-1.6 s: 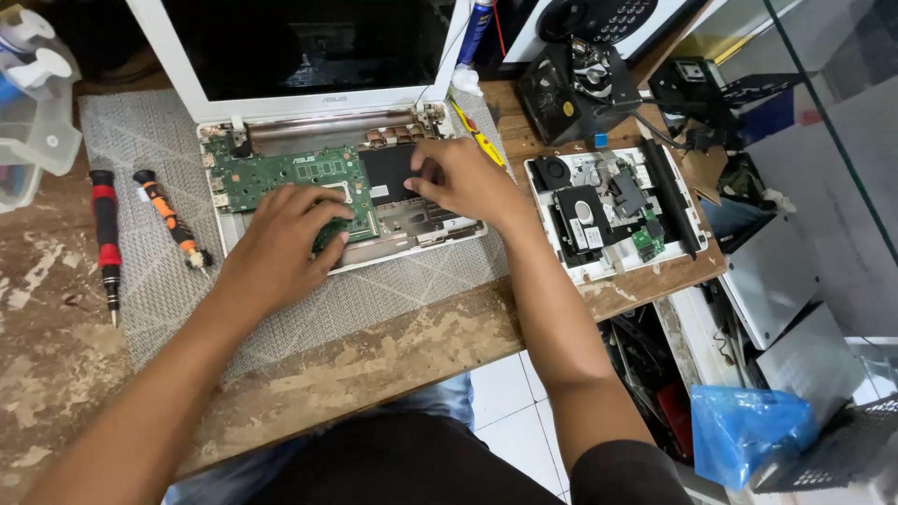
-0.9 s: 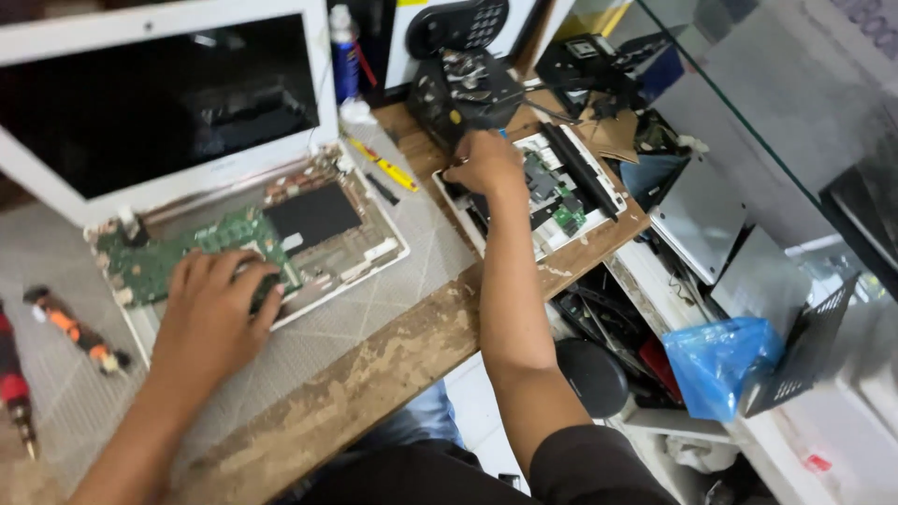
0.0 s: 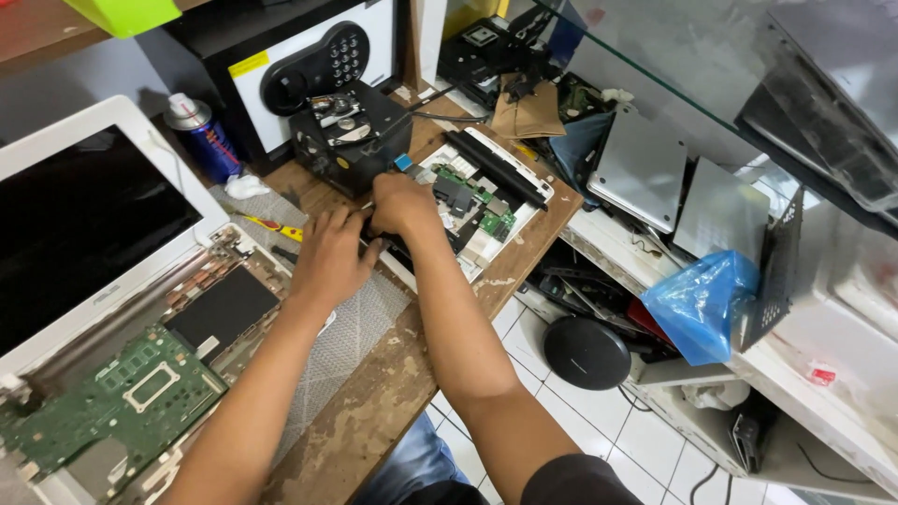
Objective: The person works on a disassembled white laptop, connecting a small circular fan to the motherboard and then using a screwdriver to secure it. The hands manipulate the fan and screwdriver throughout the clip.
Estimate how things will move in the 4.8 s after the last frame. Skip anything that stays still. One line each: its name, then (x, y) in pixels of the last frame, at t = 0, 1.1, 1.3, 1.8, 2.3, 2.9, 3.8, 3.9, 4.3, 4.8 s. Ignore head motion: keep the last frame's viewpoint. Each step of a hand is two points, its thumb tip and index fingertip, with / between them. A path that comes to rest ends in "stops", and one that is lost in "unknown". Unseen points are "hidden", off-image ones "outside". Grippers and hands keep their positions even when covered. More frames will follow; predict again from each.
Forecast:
small black and silver laptop fan: (370, 224) (169, 361) (120, 392) outside outside outside outside outside outside outside
left hand: (378, 245)/(368, 217) (225, 353)/(167, 310) (171, 373)/(149, 357) (41, 453)/(46, 460) (18, 446)/(30, 443) (54, 468)/(37, 471) outside/(43, 465) outside/(46, 457) outside/(50, 462) outside/(56, 467)
right hand: (375, 225)/(379, 210) (238, 319)/(229, 303) (195, 352)/(190, 334) (108, 409)/(110, 402) (104, 427)/(69, 393) (92, 454)/(81, 436) (103, 457)/(73, 442) (108, 457)/(75, 448) (112, 466)/(95, 457) (115, 462)/(99, 469)

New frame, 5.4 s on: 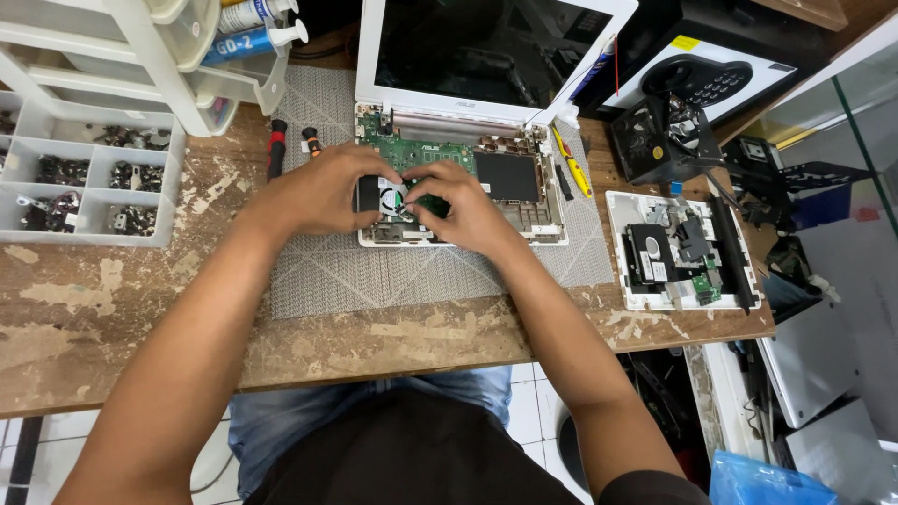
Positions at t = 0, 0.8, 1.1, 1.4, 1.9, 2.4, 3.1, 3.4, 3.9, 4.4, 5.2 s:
left hand: (373, 219)/(398, 185) (380, 214)/(396, 184) (381, 216)/(393, 192) (381, 216)/(392, 191) (378, 216)/(397, 206) (378, 216)/(399, 206) (382, 217)/(397, 211) (383, 217)/(395, 209) (383, 215)/(396, 208) (394, 220)/(399, 206) (401, 212)/(400, 206)
right hand: (410, 208)/(406, 205) (419, 189)/(411, 178) (416, 198)/(413, 193) (411, 221)/(404, 213) (412, 221)/(403, 215) (421, 220)/(413, 213) (416, 219)/(409, 211) (418, 219)/(412, 213) (416, 220)/(408, 216) (416, 214)/(407, 209) (433, 193)/(428, 188)

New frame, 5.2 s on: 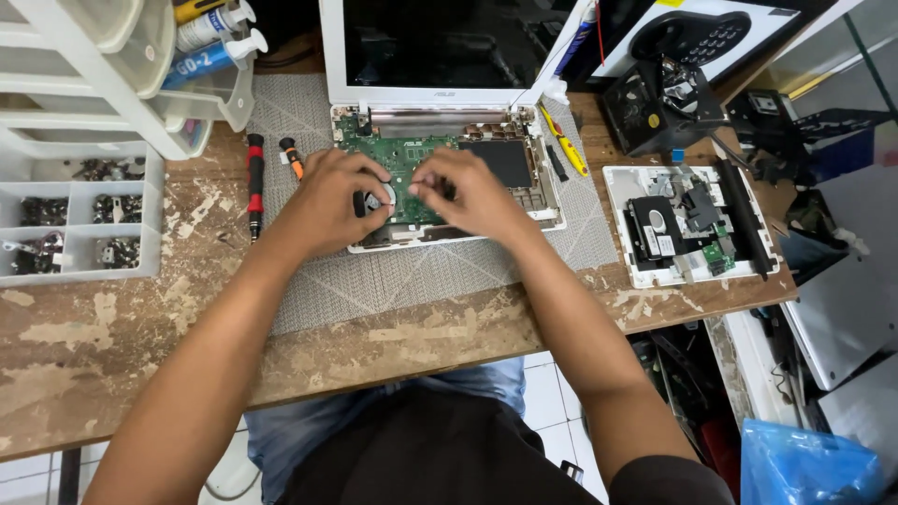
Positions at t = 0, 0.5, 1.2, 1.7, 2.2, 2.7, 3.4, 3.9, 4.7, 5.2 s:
black tweezers: (556, 163) (530, 153) (493, 139) (413, 190) (409, 194) (411, 195) (424, 189) (419, 197) stops
right hand: (418, 191)/(412, 187) (551, 141)/(556, 133) (506, 157)/(500, 142) (405, 202)/(412, 191) (401, 203)/(404, 198) (401, 203)/(399, 197) (413, 192)/(396, 176) (401, 203)/(391, 199) stops

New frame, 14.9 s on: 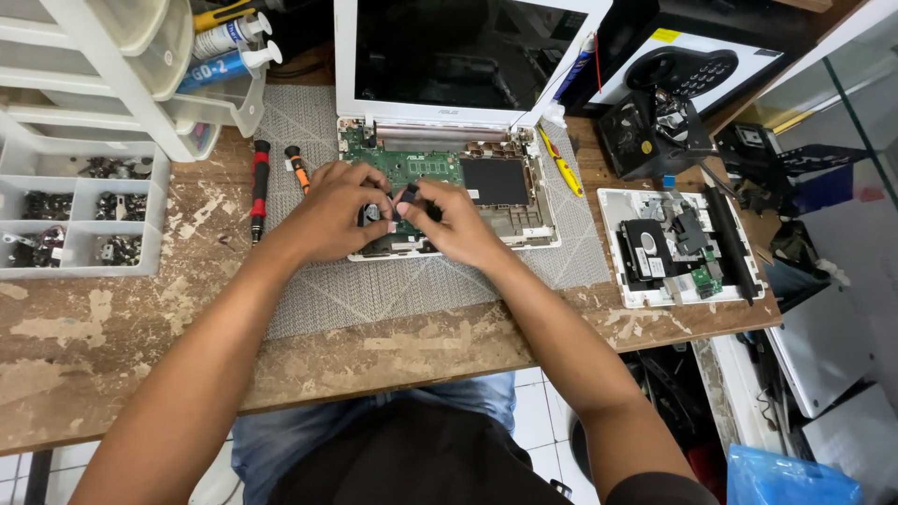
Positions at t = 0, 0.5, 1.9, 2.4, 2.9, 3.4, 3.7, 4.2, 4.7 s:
black tweezers: (407, 196) (407, 198) (413, 198) (409, 200) (412, 197) (409, 200) (415, 200) (416, 216) (418, 211)

